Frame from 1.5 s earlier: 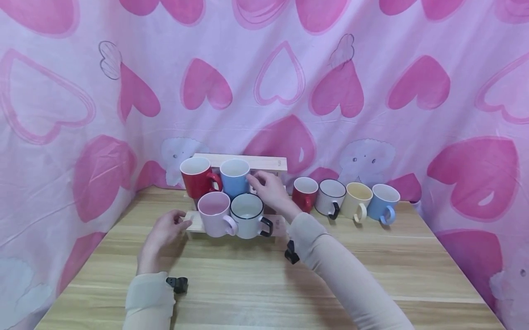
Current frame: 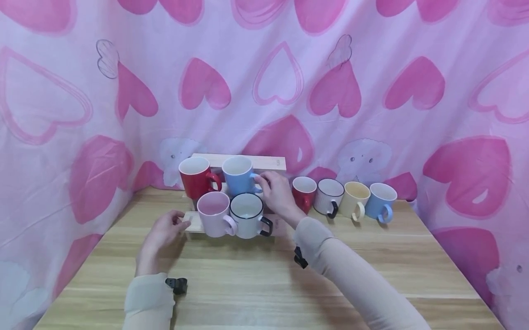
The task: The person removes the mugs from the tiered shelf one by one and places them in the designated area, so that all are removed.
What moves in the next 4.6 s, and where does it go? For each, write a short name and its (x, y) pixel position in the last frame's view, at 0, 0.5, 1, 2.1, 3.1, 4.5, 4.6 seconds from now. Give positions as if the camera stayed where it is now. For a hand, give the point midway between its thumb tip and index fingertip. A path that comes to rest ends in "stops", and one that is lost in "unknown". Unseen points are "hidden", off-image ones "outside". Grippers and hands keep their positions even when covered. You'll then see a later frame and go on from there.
light blue mug: (239, 175) (246, 163) (278, 163) (311, 213) (309, 223) stops
right hand: (255, 180) (263, 169) (287, 177) (318, 229) (313, 239) (319, 223) (317, 219)

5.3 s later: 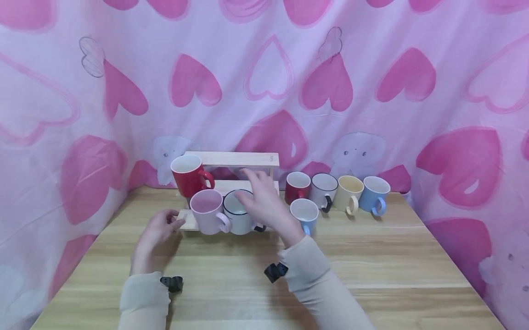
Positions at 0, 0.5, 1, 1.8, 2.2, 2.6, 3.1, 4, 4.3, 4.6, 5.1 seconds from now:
large red mug: (188, 175) (188, 175) (188, 175) (188, 175) (188, 175) (188, 172) (189, 162) (223, 147) (237, 147) (255, 150) (281, 157)
right hand: (239, 180) (211, 171) (204, 174) (202, 178) (203, 177) (202, 174) (204, 164) (237, 155) (249, 157) (268, 164) (292, 177)

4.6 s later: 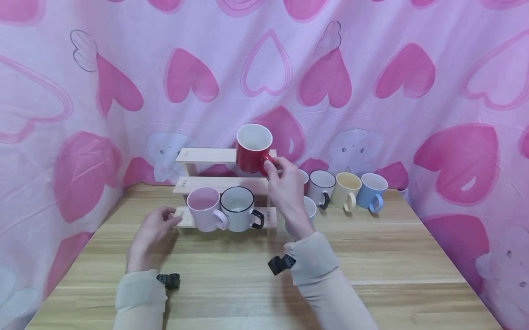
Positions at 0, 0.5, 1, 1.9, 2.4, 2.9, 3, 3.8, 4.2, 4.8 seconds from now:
large red mug: (253, 148) (279, 155) (308, 167) (344, 184) (338, 192) (334, 200) (335, 200) (331, 214) stops
right hand: (265, 161) (291, 174) (318, 188) (351, 202) (347, 209) (346, 215) (346, 216) (342, 228) (339, 229) (336, 230)

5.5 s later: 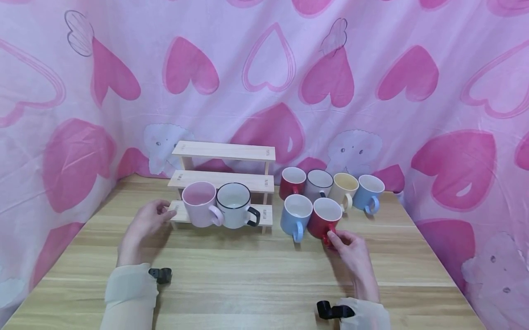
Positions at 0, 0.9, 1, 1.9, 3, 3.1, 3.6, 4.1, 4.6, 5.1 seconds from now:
right hand: (330, 234) (335, 231) (337, 230) (329, 210) (268, 209) (264, 210) (255, 211) (253, 214) (253, 218) (252, 220)

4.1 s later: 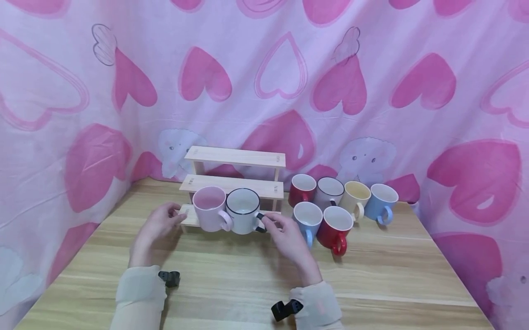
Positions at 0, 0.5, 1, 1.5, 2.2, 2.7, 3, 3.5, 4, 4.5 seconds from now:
white mug with black rim and handle: (243, 211) (243, 211) (243, 211) (243, 210) (247, 207) (266, 193) (280, 189) (302, 186) (334, 186) (364, 194)
right hand: (262, 219) (262, 224) (260, 225) (260, 225) (262, 222) (280, 212) (295, 209) (318, 206) (350, 205) (380, 214)

